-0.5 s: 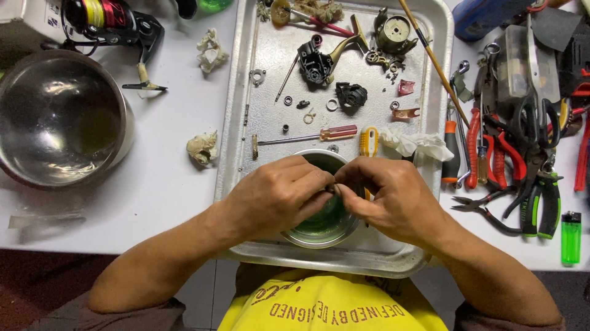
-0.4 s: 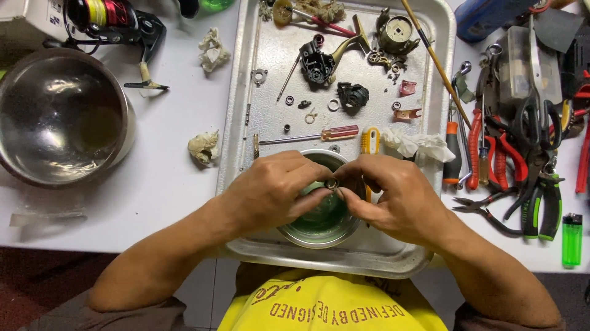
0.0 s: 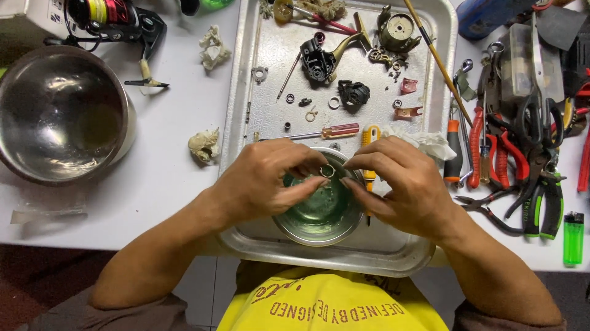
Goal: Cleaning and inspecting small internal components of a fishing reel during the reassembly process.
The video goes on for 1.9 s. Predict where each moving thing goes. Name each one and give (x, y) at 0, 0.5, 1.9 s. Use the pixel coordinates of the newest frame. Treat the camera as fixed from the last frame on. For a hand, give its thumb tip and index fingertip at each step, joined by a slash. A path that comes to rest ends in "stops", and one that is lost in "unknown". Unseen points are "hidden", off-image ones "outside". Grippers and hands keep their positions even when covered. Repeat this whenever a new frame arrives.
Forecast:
small metal ring: (327, 171) (322, 166) (312, 191)
left hand: (322, 179)/(322, 168) (320, 170)/(322, 173) (317, 165)/(305, 160)
right hand: (346, 178)/(342, 164) (350, 170)/(349, 163) (315, 198)/(312, 181)

